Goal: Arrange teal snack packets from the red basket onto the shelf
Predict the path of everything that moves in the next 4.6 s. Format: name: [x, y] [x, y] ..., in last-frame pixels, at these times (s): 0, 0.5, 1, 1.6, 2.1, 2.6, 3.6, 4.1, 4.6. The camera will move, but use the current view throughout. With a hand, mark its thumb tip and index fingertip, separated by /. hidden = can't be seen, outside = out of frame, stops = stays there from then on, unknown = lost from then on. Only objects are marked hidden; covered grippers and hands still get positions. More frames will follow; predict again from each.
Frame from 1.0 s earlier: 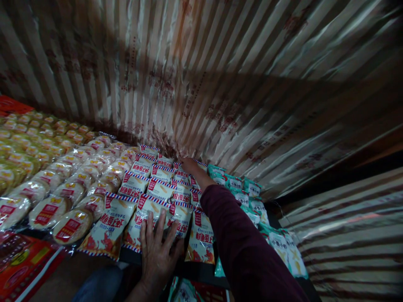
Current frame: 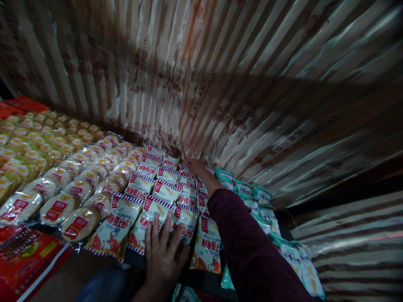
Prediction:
right hand: [189, 166]/[187, 166] [180, 157]/[177, 154] [176, 160]/[175, 161] [177, 167]/[176, 168] [178, 170]/[178, 172] [187, 175]/[184, 176] [188, 183]/[186, 184] [190, 181]/[188, 181] [191, 180]/[188, 181]

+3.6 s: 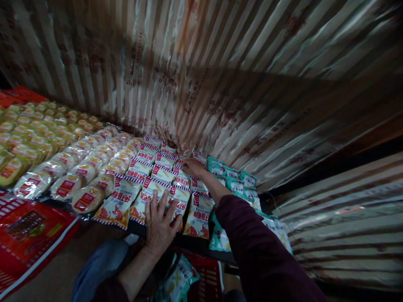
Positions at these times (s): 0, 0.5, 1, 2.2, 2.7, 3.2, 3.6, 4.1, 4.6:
right hand: [183, 168]/[181, 169] [185, 166]/[183, 167] [186, 165]/[184, 167] [170, 170]/[167, 171] [170, 167]/[167, 170] [175, 176]/[171, 177] [177, 184]/[171, 186] [176, 185]/[172, 185] [176, 184]/[175, 186]

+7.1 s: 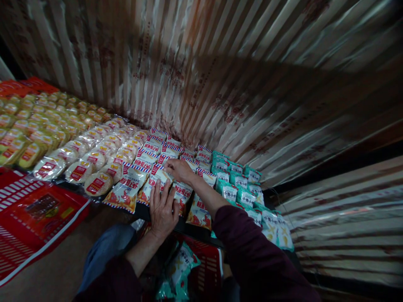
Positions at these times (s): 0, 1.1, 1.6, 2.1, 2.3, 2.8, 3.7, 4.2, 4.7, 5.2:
left hand: [175, 201]/[177, 190] [165, 203]/[169, 192] [139, 200]/[127, 188] [141, 195]/[133, 183] [142, 195]/[134, 183] [142, 194]/[132, 182] [171, 233]/[179, 219] [178, 228]/[187, 212] [179, 225]/[184, 208] [177, 225]/[183, 210]
right hand: [165, 170]/[165, 171] [156, 162]/[153, 162] [137, 166]/[135, 166] [140, 163]/[138, 165] [140, 163]/[138, 164] [140, 164]/[138, 164] [188, 255]/[180, 249] [201, 218]/[194, 206] [190, 189]/[186, 182] [190, 189]/[185, 181]

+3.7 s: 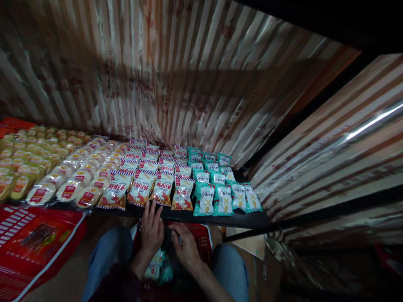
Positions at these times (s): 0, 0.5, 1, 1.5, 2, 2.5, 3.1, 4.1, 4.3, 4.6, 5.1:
bunch of teal snack packets: [157, 267] [157, 267] [157, 267] [157, 267] [157, 267] [157, 267] [157, 267] [157, 267] [157, 267] [157, 267] [173, 263]
left hand: [158, 219]/[162, 205] [163, 213]/[167, 199] [164, 212]/[165, 197] [163, 212]/[165, 200] [164, 206]/[168, 195] [163, 207]/[167, 195] [165, 208]/[167, 196] [179, 221]/[183, 208] [177, 224]/[181, 214] [172, 233]/[174, 231] [162, 256]/[160, 247]
right hand: [174, 231]/[167, 228] [178, 199]/[171, 192] [168, 181]/[165, 176] [169, 181]/[164, 176] [168, 170]/[166, 163] [165, 169]/[163, 165] [174, 187]/[171, 177] [187, 222]/[186, 210] [198, 225]/[191, 216] [202, 230]/[191, 225] [181, 251]/[181, 245]

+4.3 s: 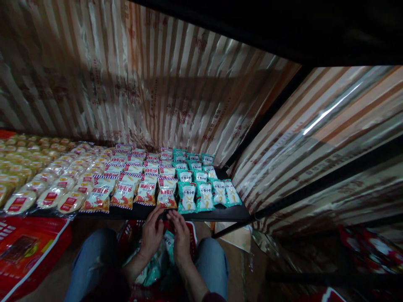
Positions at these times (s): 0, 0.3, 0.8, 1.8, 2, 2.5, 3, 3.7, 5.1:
bunch of teal snack packets: [159, 261] [159, 261] [156, 258] [158, 255] [159, 256] [152, 257] [150, 261] [150, 256] [147, 260]
left hand: [159, 220]/[163, 211] [155, 230]/[158, 228] [148, 254]/[147, 245] [159, 258]/[160, 253] [158, 256]/[161, 253] [150, 252]/[148, 256] [148, 250]/[147, 247] [146, 241]/[145, 240] [149, 241]/[147, 242]
right hand: [177, 219]/[172, 212] [183, 224]/[174, 221] [166, 248]/[167, 242] unknown

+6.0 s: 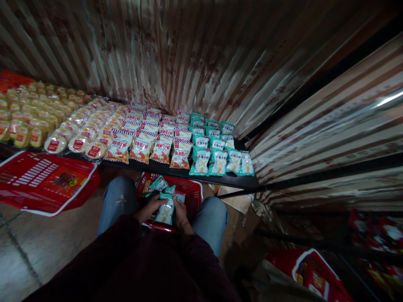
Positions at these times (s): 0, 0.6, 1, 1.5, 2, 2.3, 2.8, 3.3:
bunch of teal snack packets: [165, 209] [156, 203] [156, 204] [163, 203] [168, 202] [170, 201] [172, 204] [168, 204]
left hand: [168, 201]/[165, 198] [154, 192]/[153, 191] [152, 191]/[152, 191] [162, 191]/[160, 192] [168, 203]/[164, 201] [170, 202]/[167, 199] [171, 208]/[167, 203] [169, 198]/[166, 199]
right hand: [174, 197]/[171, 198] [175, 196]/[170, 193] [181, 198]/[185, 194] [169, 200]/[167, 200] [175, 199]/[172, 200] stops

